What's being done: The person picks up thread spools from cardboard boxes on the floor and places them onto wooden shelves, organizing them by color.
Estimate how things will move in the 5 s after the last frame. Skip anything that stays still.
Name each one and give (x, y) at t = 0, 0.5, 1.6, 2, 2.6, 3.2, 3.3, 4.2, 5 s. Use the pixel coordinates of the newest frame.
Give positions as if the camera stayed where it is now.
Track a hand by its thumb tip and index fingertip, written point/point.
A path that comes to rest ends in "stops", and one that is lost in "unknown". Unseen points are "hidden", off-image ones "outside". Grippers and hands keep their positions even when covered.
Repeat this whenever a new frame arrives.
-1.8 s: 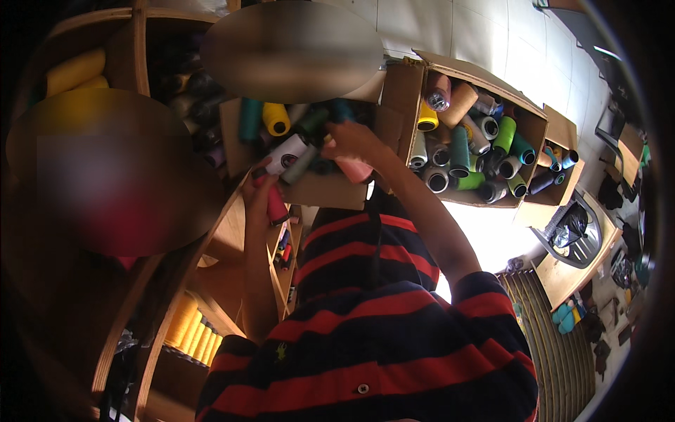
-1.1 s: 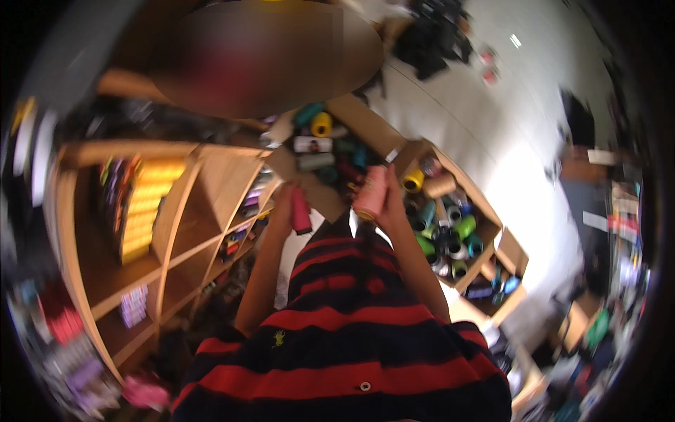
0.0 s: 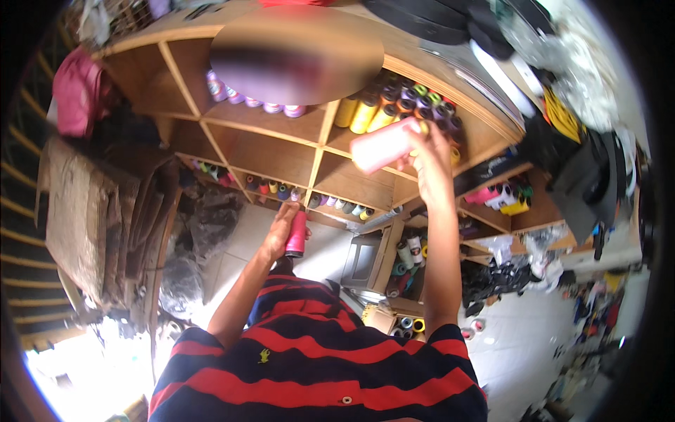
light pink thread spool: (386, 145) (289, 59) hidden hidden hidden hidden hidden hidden hidden
hot pink thread spool: (296, 232) (249, 228) (232, 221) (231, 220) (227, 220) (228, 166) (236, 165) (312, 53) (299, 66)
left hand: (297, 204)/(301, 207) (246, 200)/(252, 203) (230, 195)/(237, 197) (229, 195)/(237, 197) (226, 196)/(233, 198) (214, 143)/(233, 137) (225, 141)/(242, 135) (243, 195)/(257, 195) (245, 191)/(258, 192)
right hand: (405, 130)/(406, 122) (296, 64)/(315, 46) (369, 40)/(372, 33) (366, 44)/(369, 36) (353, 41)/(358, 34) (223, 165)/(233, 147) (231, 167)/(247, 143) (314, 54)/(335, 49) (292, 69)/(304, 63)

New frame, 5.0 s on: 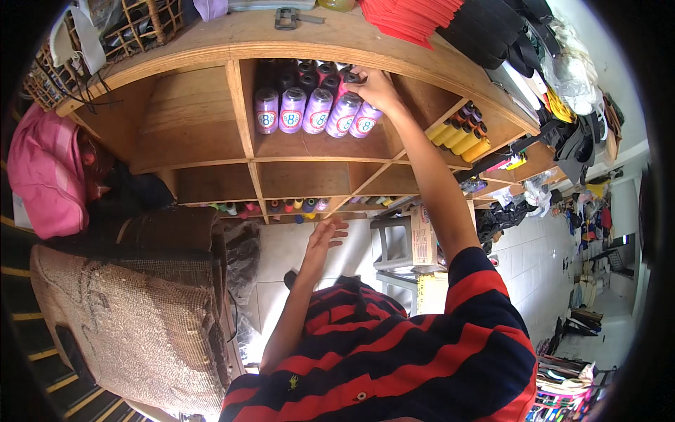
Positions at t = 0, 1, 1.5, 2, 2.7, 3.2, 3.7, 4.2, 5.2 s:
left hand: (332, 224)/(341, 220) (337, 228)/(344, 225) (370, 248)/(373, 247) (435, 281)/(431, 282) (449, 308)/(449, 305) (455, 294)/(462, 293) (437, 291)/(441, 293) (437, 313)/(444, 310) (455, 307)/(468, 294)
right hand: (344, 86)/(350, 78) (357, 128)/(373, 115) (388, 217)/(392, 201) (431, 341)/(436, 337) (453, 338)/(456, 337) (444, 330)/(451, 329) (449, 339)/(458, 338) (458, 349)/(455, 347) (442, 337)/(444, 331)

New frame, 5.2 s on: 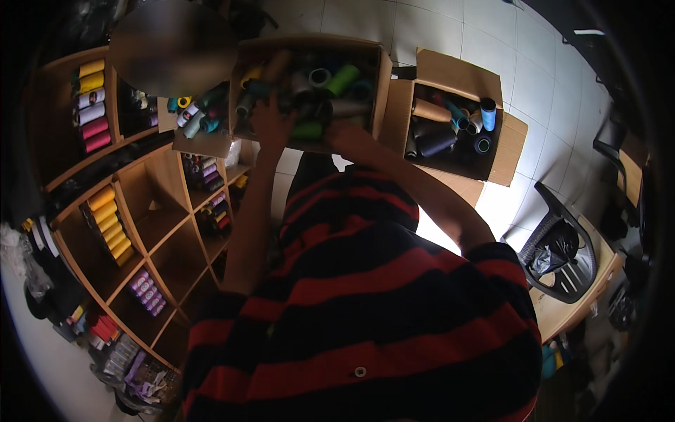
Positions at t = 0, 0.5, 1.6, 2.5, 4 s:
bright green thread spool: (342, 80) (342, 80) (337, 90) (339, 133) hidden
left hand: (294, 112)/(274, 88) (289, 127)/(269, 101) (315, 105)/(317, 92) (338, 115)/(345, 99) (292, 114)/(291, 103)
right hand: (339, 146)/(329, 141) (349, 137)/(341, 127) (345, 93)/(355, 75) (355, 141)/(362, 134) (421, 122)/(446, 116)

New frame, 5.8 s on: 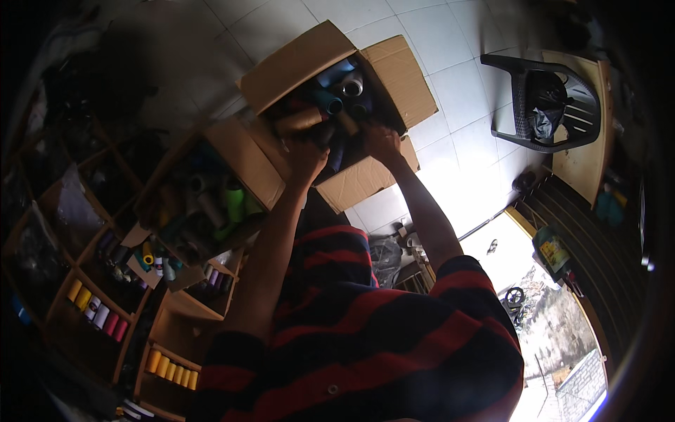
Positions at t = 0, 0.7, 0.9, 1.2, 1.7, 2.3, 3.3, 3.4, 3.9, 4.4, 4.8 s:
dark grey thread spool: hidden (219, 236) (204, 284) (239, 348) (257, 402) (222, 411) hidden hidden hidden hidden hidden
left hand: (325, 148)/(304, 144) (227, 255)/(219, 239) (216, 295)/(207, 283) (247, 352)/(241, 344) (259, 396)/(258, 396) (236, 403)/(233, 406) (217, 390)/(213, 393) (217, 390)/(212, 393) (222, 403)/(220, 404) (236, 414)/(237, 415) (230, 412)/(229, 414)
right hand: (368, 134)/(363, 121) (243, 205)/(238, 203) outside outside (253, 409)/(249, 408) (220, 411)/(211, 411) (210, 391)/(204, 391) (210, 391)/(204, 390) (211, 389)/(203, 389) (220, 393)/(210, 394) (208, 390)/(209, 390)

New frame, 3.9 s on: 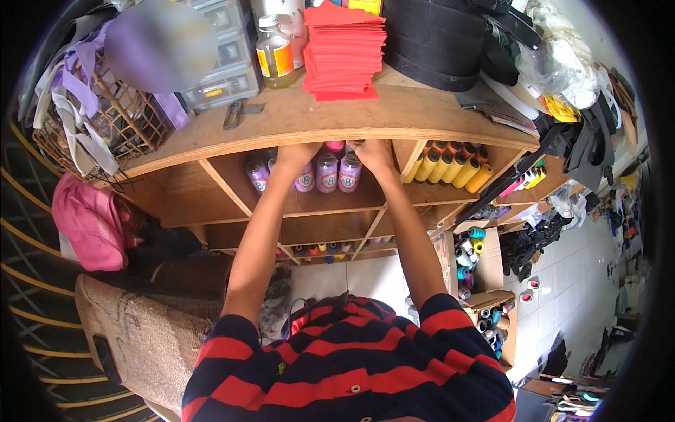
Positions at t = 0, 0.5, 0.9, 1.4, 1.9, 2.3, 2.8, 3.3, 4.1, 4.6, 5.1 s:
left hand: (320, 132)/(318, 121) (289, 136)/(280, 129) (308, 135)/(308, 126) (349, 140)/(349, 130) (345, 143)/(342, 135) (325, 196)/(323, 193) (331, 205)/(328, 193) (327, 219)/(327, 208) (437, 332)/(439, 328) (460, 302)/(460, 301) (453, 290)/(458, 288)
right hand: (346, 141)/(356, 128) (328, 146)/(338, 125) (356, 143)/(352, 140) (378, 174)/(381, 152) (341, 190)/(362, 168) (338, 189)/(357, 173) (338, 188)/(357, 172) (359, 225)/(379, 206) (433, 405)/(437, 402) (462, 390)/(462, 386) (476, 355)/(473, 353)

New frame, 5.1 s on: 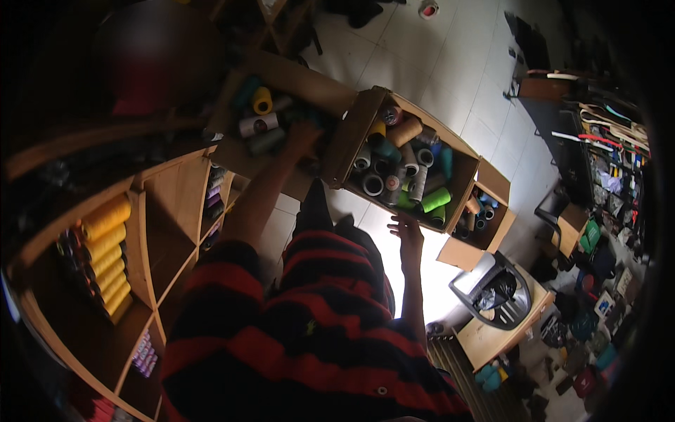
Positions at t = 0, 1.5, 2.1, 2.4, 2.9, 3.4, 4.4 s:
white thread spool: (258, 124) (314, 135) (309, 139) stops
grey-green thread spool: (266, 140) (266, 140) (279, 136) (278, 137) (276, 138) (295, 107) (299, 101)
left hand: (314, 144)/(317, 132) (308, 142)/(305, 128) (276, 126)/(257, 110) (284, 126)/(266, 98) (275, 152)/(263, 134) (281, 115)/(269, 101) (261, 135)/(256, 131)
right hand: (402, 221)/(399, 213) (383, 206)/(381, 201) (374, 206)/(372, 202) (370, 205)/(368, 201) (369, 202)/(368, 197) (372, 208)/(372, 201) (373, 209)/(372, 201)

